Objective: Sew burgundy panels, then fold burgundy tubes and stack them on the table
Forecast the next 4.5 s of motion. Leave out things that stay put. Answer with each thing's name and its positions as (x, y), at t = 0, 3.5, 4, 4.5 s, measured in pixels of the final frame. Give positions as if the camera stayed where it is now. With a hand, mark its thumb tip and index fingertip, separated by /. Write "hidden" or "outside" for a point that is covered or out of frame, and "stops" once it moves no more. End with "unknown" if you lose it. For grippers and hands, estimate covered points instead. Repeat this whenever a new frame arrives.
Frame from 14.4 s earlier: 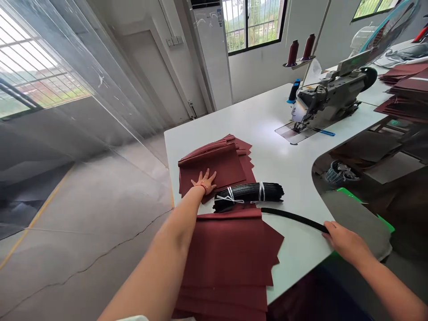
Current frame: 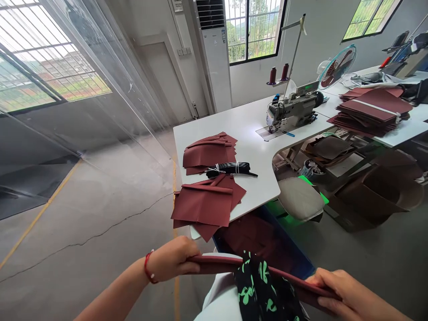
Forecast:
burgundy fabric panel: (203, 204) (230, 237) (230, 243) (213, 274)
left hand: (202, 267)/(188, 265) (230, 214)/(229, 217) (239, 233)/(235, 227) (252, 277)/(247, 266)

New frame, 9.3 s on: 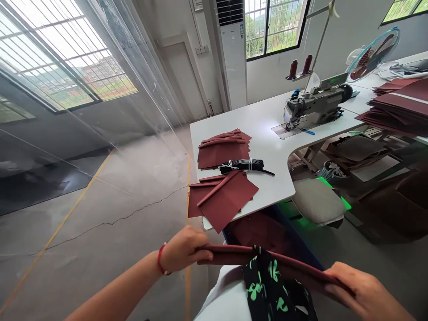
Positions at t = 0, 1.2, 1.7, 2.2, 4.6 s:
burgundy fabric panel: (267, 263) hidden (234, 277) (222, 210) hidden
burgundy fabric panel: (228, 201) (228, 201) (228, 201) (228, 201) (231, 214)
black plastic strip: (265, 171) (265, 171) (265, 171) (265, 171) (271, 201)
left hand: (216, 253)/(199, 256) (221, 310)/(226, 299) (225, 283)/(221, 273) (211, 212)/(208, 208) (230, 194)/(236, 188)

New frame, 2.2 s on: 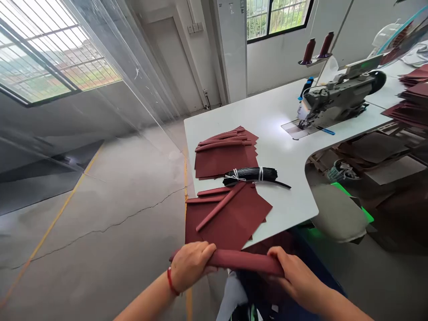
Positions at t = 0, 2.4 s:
burgundy fabric panel: (235, 217) (244, 253)
black plastic strip: (280, 184) (320, 267)
left hand: (220, 271)/(213, 255) (246, 238)/(252, 225)
right hand: (272, 275)/(268, 262) (359, 307)/(341, 280)

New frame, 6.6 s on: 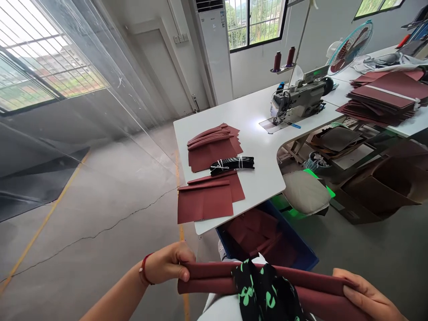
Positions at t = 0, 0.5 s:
burgundy fabric panel: (274, 287) (226, 235)
left hand: (192, 277)/(176, 274) (207, 228)/(211, 224)
right hand: (343, 280)/(341, 300) (268, 216)/(262, 212)

